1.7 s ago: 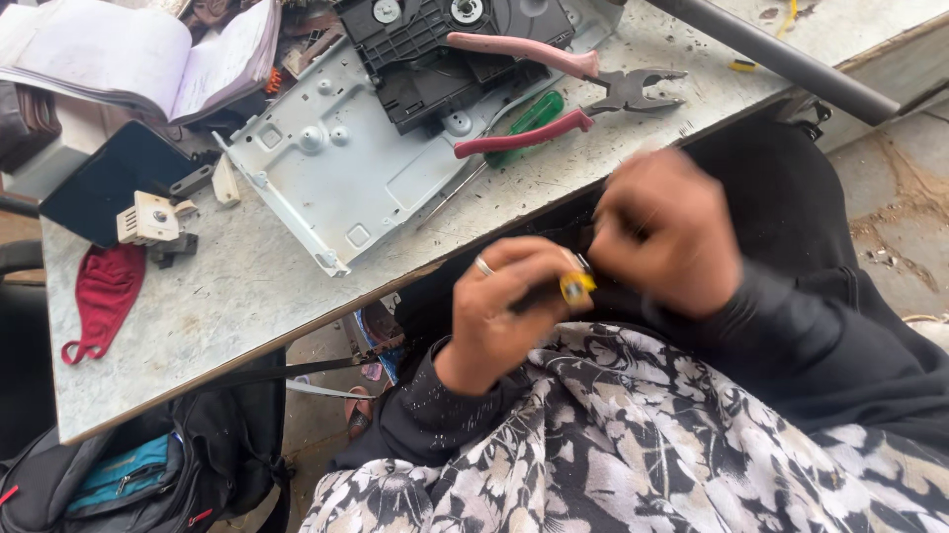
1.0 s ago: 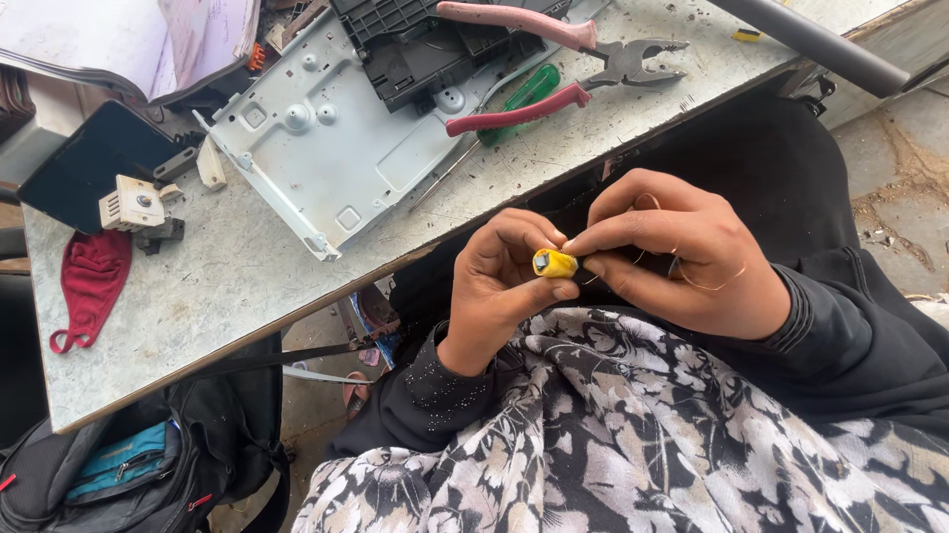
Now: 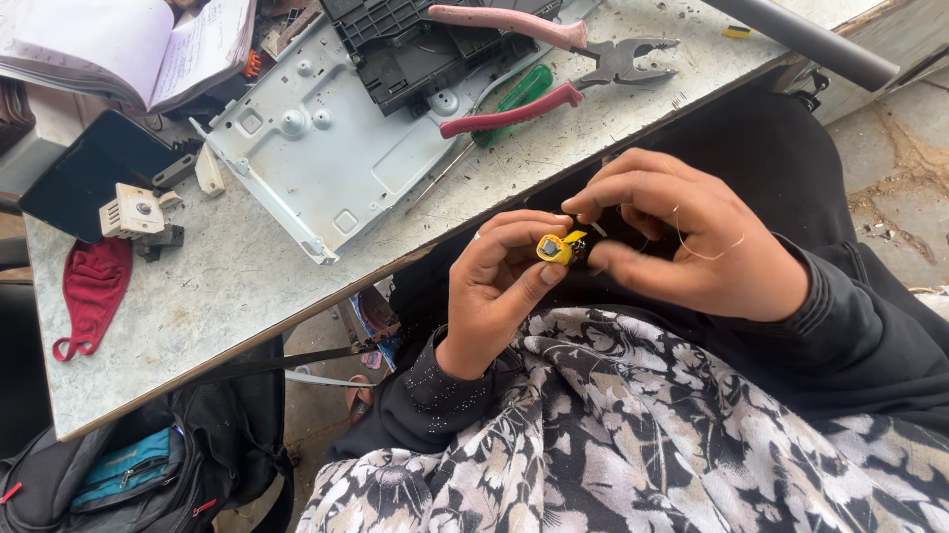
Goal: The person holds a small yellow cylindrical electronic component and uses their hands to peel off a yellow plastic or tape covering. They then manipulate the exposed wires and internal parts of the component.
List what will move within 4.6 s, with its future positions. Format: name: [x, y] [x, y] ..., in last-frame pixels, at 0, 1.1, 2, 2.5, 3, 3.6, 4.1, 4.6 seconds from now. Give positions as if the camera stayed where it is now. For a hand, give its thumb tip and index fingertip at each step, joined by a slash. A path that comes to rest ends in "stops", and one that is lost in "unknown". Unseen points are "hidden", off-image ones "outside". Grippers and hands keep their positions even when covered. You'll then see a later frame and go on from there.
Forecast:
small yellow cylindrical transformer: [559, 247] [551, 245] [503, 220] [527, 232] [546, 240] [562, 252] [558, 253] [541, 238]
thin copper wire: [690, 246] [672, 240] [845, 197] [671, 223] [652, 247] [643, 255] [631, 262] [652, 255]
long strip of yellow tape: hidden [561, 244] [652, 168] [561, 292] hidden hidden hidden hidden
left hand: [559, 268]/[557, 230] [561, 265]/[554, 231] [503, 238]/[511, 205] [502, 229]/[541, 198] [521, 234]/[559, 202] [557, 264]/[569, 229] [543, 261]/[566, 237] [538, 250]/[534, 223]
right hand: [601, 261]/[581, 213] [582, 246]/[585, 238] [691, 157]/[700, 151] [590, 226]/[581, 198] [574, 245]/[562, 213] [580, 249]/[587, 235] [580, 261]/[580, 248] [571, 249]/[565, 222]

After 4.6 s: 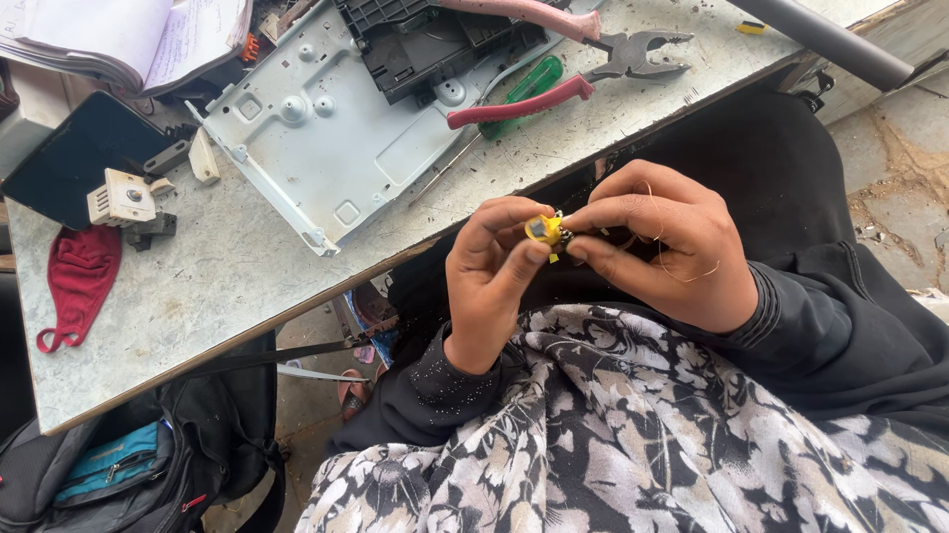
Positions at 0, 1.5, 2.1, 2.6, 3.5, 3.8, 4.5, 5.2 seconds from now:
small yellow cylindrical transformer: [547, 232] [569, 244] [571, 250] [548, 245] [560, 238] [563, 233] [559, 250] [558, 260]
thin copper wire: [661, 252] [679, 246] [663, 244] [686, 274] [667, 256] [662, 270] [661, 282] [673, 290]
left hand: [544, 245]/[540, 217] [559, 262]/[569, 220] [574, 261]/[567, 233] [522, 236]/[528, 222] [552, 263]/[547, 224] [555, 264]/[548, 224] [564, 275]/[554, 234] [544, 288]/[546, 244]
right hand: [578, 245]/[574, 217] [591, 246]/[593, 226] [595, 257]/[606, 244] [589, 254]/[575, 229] [581, 252]/[573, 225] [581, 251]/[565, 242] [584, 250]/[582, 245] [581, 261]/[589, 248]

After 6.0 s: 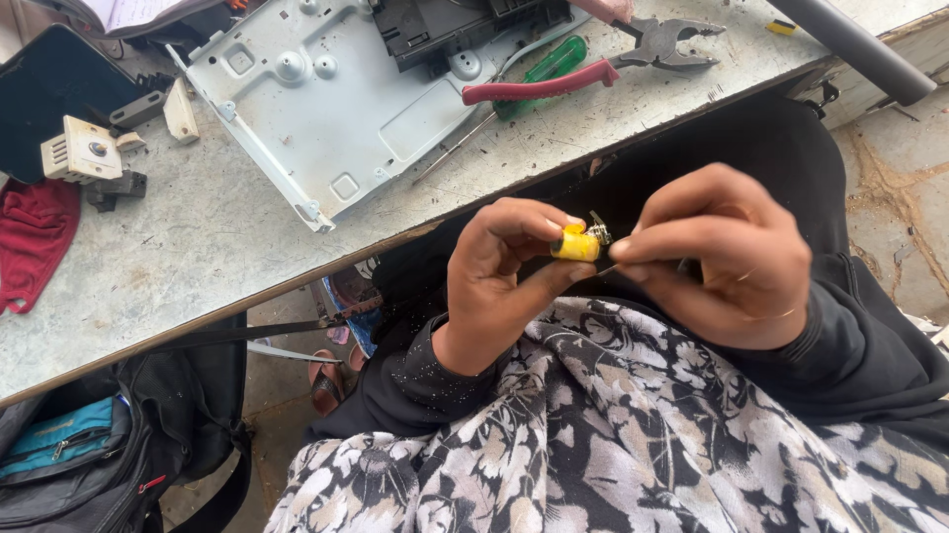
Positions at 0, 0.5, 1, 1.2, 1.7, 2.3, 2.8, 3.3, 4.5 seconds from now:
small yellow cylindrical transformer: [580, 244] [583, 255] [578, 257] [584, 257] [593, 259] [576, 252] [564, 224] [578, 243] [577, 238]
thin copper wire: [746, 289] [675, 278] [690, 288] [679, 289] [693, 286] [711, 283] [696, 275] [690, 274] [673, 265]
small scrap of yellow tape: hidden hidden [569, 255] [571, 254] hidden hidden [543, 248] stops
left hand: [583, 272]/[555, 234] [587, 267]/[580, 246] [589, 274]/[573, 250] [591, 272]/[583, 257] [592, 276]/[605, 277] [575, 271]/[578, 230] [554, 240]/[566, 209] [589, 264]/[575, 221] [567, 251]/[581, 213]
right hand: [626, 263]/[626, 244] [605, 258]/[609, 241] [617, 263]/[619, 249] [608, 269]/[610, 247] [635, 240]/[653, 233] [610, 275]/[611, 235] [600, 276]/[612, 235] [596, 256]/[602, 228] [599, 255]/[601, 242]

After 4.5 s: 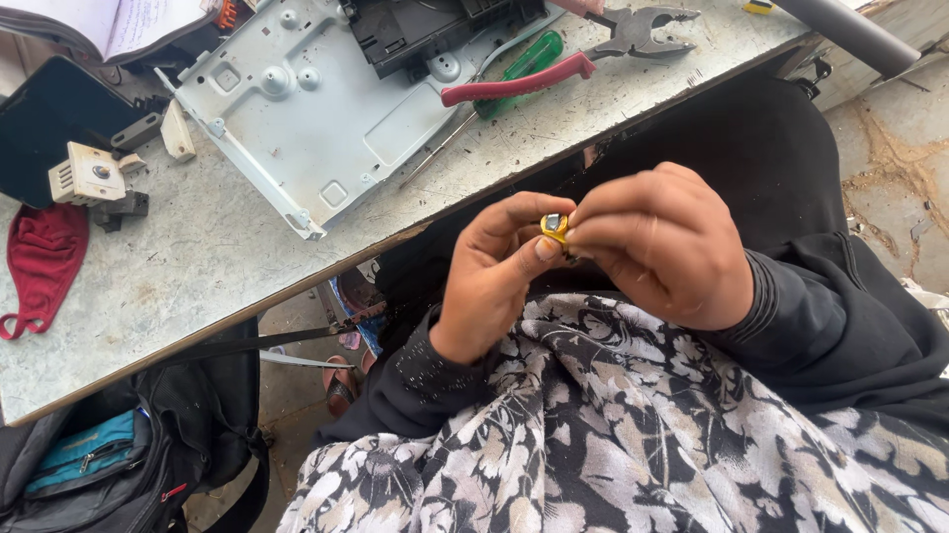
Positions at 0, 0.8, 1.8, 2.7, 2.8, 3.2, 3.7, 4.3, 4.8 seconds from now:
small yellow cylindrical transformer: [556, 231] [550, 223] [566, 230] [545, 231] [544, 224] [541, 230] [555, 227] [535, 228] [534, 230]
thin copper wire: [651, 252] [640, 244] [667, 227] [661, 234] [656, 234] [647, 240] [667, 224] [650, 277] [650, 253]
left hand: [548, 244]/[561, 206] [555, 246]/[549, 202] [573, 266]/[562, 197] [560, 256]/[548, 202] [560, 254]/[538, 193] [558, 252]/[544, 201] [561, 274]/[529, 193] [532, 246]/[522, 201] [526, 238]/[533, 204]
right hand: [578, 247]/[577, 233] [565, 226]/[573, 209] [591, 225]/[598, 207] [569, 240]/[575, 207] [566, 238]/[569, 207] [567, 240]/[570, 201] [580, 236]/[569, 194] [561, 239]/[557, 213] [562, 245]/[559, 209]

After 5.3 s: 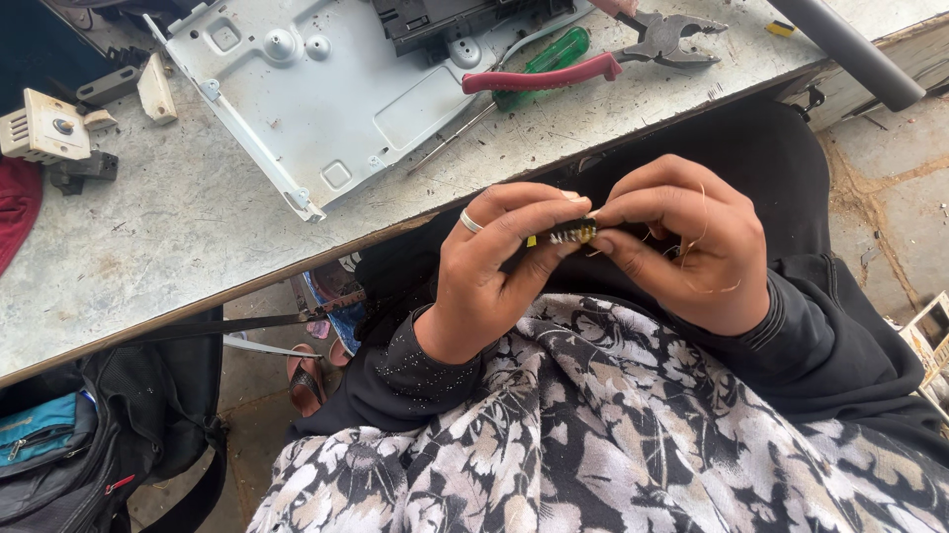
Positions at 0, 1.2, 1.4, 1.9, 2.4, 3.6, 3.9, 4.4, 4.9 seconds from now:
small yellow cylindrical transformer: [574, 232] [570, 256] [561, 249] [570, 245] [599, 308] hidden hidden [577, 293] [569, 245]
thin copper wire: [688, 247] hidden hidden [698, 285] hidden hidden hidden hidden [693, 276]
left hand: [572, 241]/[577, 205] [566, 255]/[592, 226] [554, 249]/[576, 222] [552, 245]/[571, 213] [592, 327]/[591, 283] [595, 399]/[604, 369] [573, 396]/[583, 370] [568, 305]/[573, 273] [547, 251]/[552, 221]
right hand: [598, 239]/[603, 212] [584, 268]/[593, 263] [585, 266]/[591, 253] [591, 257]/[602, 227] [620, 327]/[629, 294] [690, 490]/[686, 464] [634, 485]/[627, 460] [604, 327]/[608, 288] [588, 288]/[607, 213]

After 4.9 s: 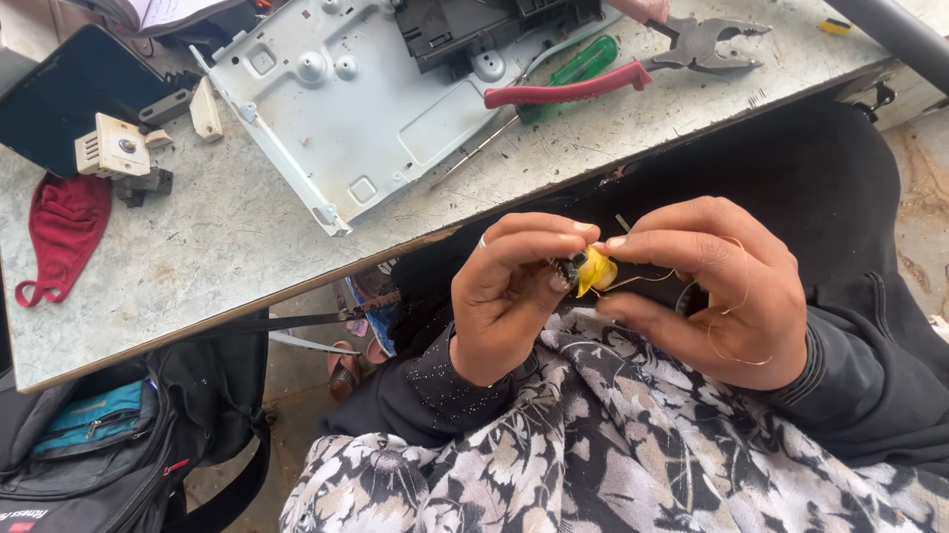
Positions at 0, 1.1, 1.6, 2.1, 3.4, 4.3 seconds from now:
small yellow cylindrical transformer: [587, 271] [598, 264] [600, 265] [509, 259] [542, 250] [465, 221]
thin copper wire: [712, 308] [703, 335] [739, 321] hidden hidden [515, 263]
left hand: [567, 274]/[571, 247] [586, 290]/[577, 246] [589, 301]/[586, 291] [487, 253]/[507, 248] [606, 247]/[606, 232] [507, 209]/[515, 195]
right hand: [606, 312]/[624, 243] [606, 277]/[627, 266] [611, 294]/[639, 272] [638, 203]/[595, 192] [610, 270]/[589, 249] [546, 243]/[500, 207]

